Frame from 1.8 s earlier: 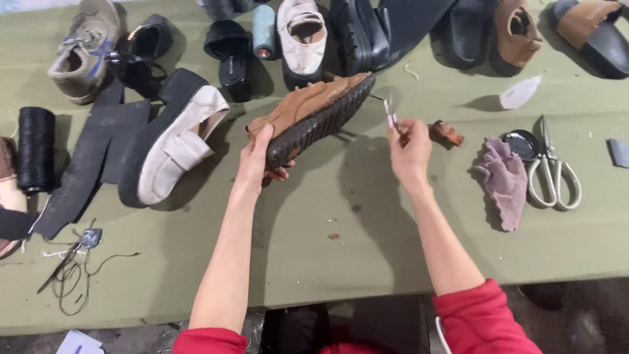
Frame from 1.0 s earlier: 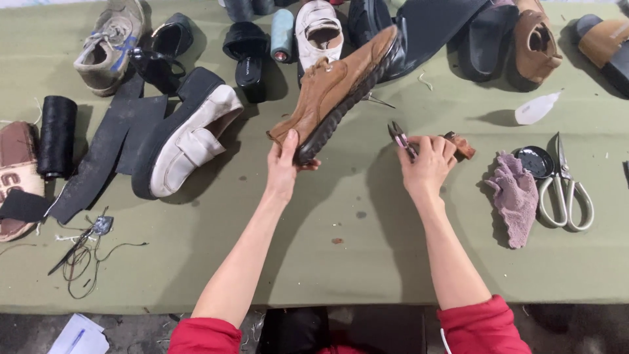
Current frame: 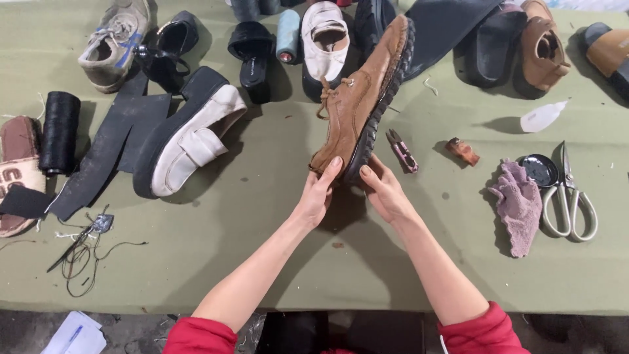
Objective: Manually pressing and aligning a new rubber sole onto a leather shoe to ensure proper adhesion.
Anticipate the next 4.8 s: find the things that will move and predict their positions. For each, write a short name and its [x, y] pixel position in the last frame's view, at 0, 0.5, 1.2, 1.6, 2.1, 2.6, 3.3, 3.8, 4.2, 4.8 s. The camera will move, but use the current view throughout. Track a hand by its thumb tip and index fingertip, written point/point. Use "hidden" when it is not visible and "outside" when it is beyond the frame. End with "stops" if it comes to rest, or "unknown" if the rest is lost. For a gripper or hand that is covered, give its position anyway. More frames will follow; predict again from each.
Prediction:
brown leather shoe with black sole: [362, 101] [377, 103] [334, 123] [330, 120] [327, 129] [326, 131] [322, 117] [321, 108] [323, 127] [335, 142]
small reddish-brown block: [462, 151] [462, 151] [462, 151] [462, 151] [462, 151] [444, 138] [443, 145] [451, 141] [447, 139] [444, 130]
left hand: [349, 156]/[340, 146] [348, 162]/[328, 144] [317, 144]/[324, 144] [316, 147]/[312, 140] [304, 147]/[305, 137] [311, 143]/[309, 143] [306, 146]/[304, 136] [311, 149]/[311, 136] [308, 140]/[309, 132] [313, 140]/[323, 136]
right hand: [361, 170]/[355, 147] [367, 165]/[366, 147] [352, 179]/[344, 165] [347, 181]/[343, 164] [411, 145]/[412, 137] [441, 145]/[448, 141] [446, 148]/[452, 144] [456, 142]/[468, 135] [447, 147]/[459, 141] [447, 143]/[455, 133]

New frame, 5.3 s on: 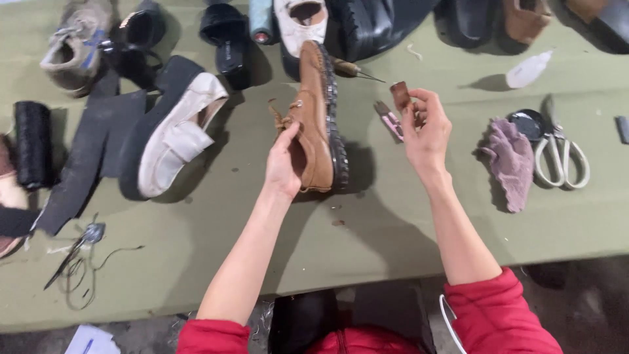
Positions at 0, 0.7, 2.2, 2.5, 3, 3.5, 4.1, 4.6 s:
brown leather shoe with black sole: [317, 120] [320, 119] [316, 119] [319, 119] [318, 122] [312, 116] [317, 97] [333, 132]
small reddish-brown block: [401, 97] [436, 105] [474, 95] [472, 108] stops
mauve cloth rag: [511, 162] [511, 162] [511, 162] [496, 168] [495, 157] [449, 158] [467, 170] [467, 170]
left hand: [298, 123]/[306, 119] [296, 124]/[299, 123] [295, 125]/[301, 122] [297, 123]/[303, 120] [297, 125]/[302, 120] [298, 117]/[307, 113] [326, 154]/[328, 157] [341, 175]/[345, 166]
right hand: [411, 109]/[411, 95] [508, 166]/[532, 159] [477, 108]/[483, 101] [493, 156]/[509, 143] [501, 152]/[500, 149] [430, 165]/[428, 147] [345, 123]/[354, 108] [347, 123]/[367, 125]

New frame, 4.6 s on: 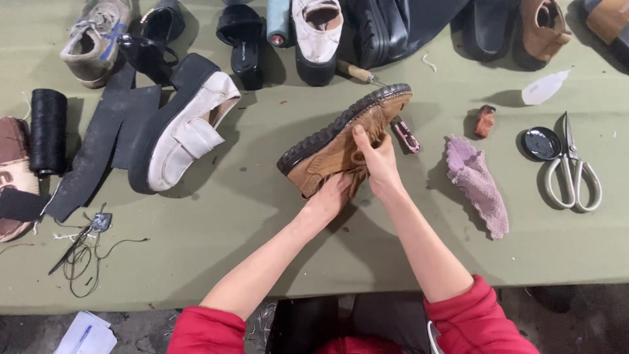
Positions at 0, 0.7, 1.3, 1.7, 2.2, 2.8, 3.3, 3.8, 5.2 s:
brown leather shoe with black sole: [342, 138] [343, 138] [331, 132] [328, 132] [328, 135] [328, 136] [329, 136] [327, 136] [321, 136]
left hand: [348, 181]/[352, 173] [354, 164]/[354, 166] [317, 151]/[316, 156] [327, 148]/[321, 146] [335, 147]/[324, 131] [337, 148]/[322, 132] [333, 146]/[316, 131] [336, 147]/[319, 132] [338, 149]/[326, 136]
right hand: [356, 130]/[376, 133] [400, 114]/[425, 115] [375, 135]/[386, 112] [371, 144]/[381, 114] [359, 145]/[369, 122] [362, 144]/[372, 125] [376, 146]/[383, 127] [354, 150]/[368, 117] [343, 142]/[354, 126]

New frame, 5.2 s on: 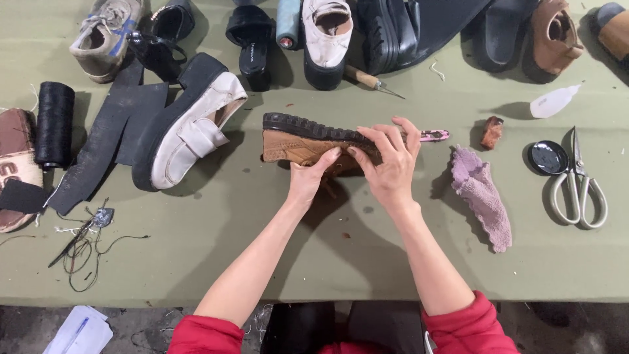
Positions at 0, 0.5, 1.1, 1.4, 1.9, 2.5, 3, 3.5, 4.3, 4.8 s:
left hand: [344, 154]/[332, 140] [344, 151]/[331, 138] [339, 149]/[323, 135] [340, 150]/[324, 136] [328, 146]/[315, 135] [324, 148]/[312, 137] [313, 136]/[309, 129] [310, 137]/[309, 131] [333, 150]/[319, 137] [336, 154]/[320, 140]
right hand: [349, 147]/[361, 132] [350, 147]/[359, 132] [364, 147]/[376, 130] [365, 148]/[376, 132] [380, 153]/[390, 129] [383, 146]/[388, 124] [382, 144]/[393, 112] [390, 139]/[392, 119] [380, 144]/[385, 127] [380, 143]/[385, 128]

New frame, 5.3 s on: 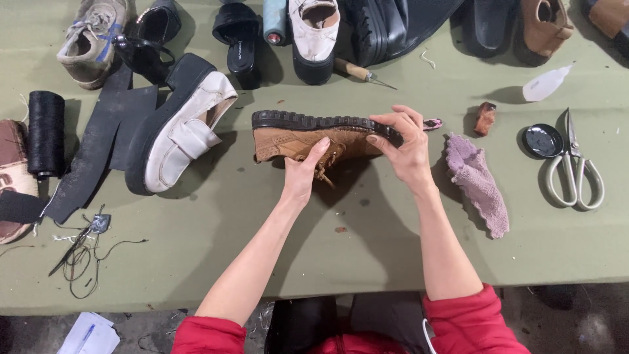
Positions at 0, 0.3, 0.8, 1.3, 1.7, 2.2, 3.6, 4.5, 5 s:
left hand: [332, 146]/[316, 133] [335, 146]/[322, 134] [339, 146]/[335, 151] [327, 143]/[324, 136] [297, 135]/[308, 139] [289, 135]/[295, 152] [290, 136]/[302, 150] [290, 130]/[305, 148] [330, 146]/[327, 141]
right hand: [367, 137]/[374, 119] [361, 145]/[372, 112] [337, 143]/[344, 121] [336, 140]/[342, 122] [334, 140]/[343, 120] [307, 144]/[310, 118] [305, 142]/[311, 122] [309, 142]/[313, 115] [325, 140]/[329, 120]

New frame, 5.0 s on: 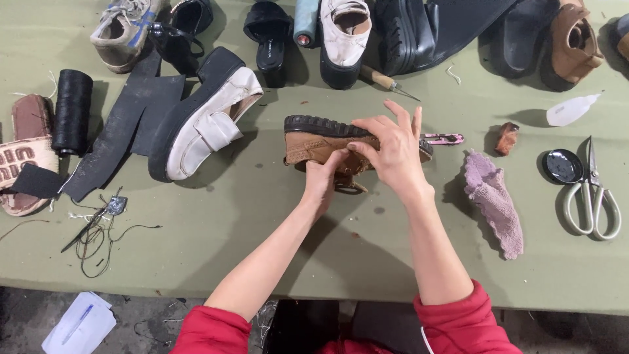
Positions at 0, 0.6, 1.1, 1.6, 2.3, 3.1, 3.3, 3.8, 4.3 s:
left hand: [353, 152]/[349, 146] [352, 151]/[346, 141] [356, 150]/[348, 141] [366, 147]/[357, 137] [360, 148]/[351, 140] [352, 144]/[342, 140] [352, 144]/[342, 140] [356, 146]/[346, 139] [350, 144]/[340, 135]
right hand: [350, 145]/[355, 126] [347, 142]/[354, 126] [368, 148]/[378, 120] [366, 148]/[376, 127] [376, 142]/[379, 126] [390, 143]/[396, 122] [390, 139]/[396, 121] [391, 137]/[396, 122] [395, 132]/[400, 112]

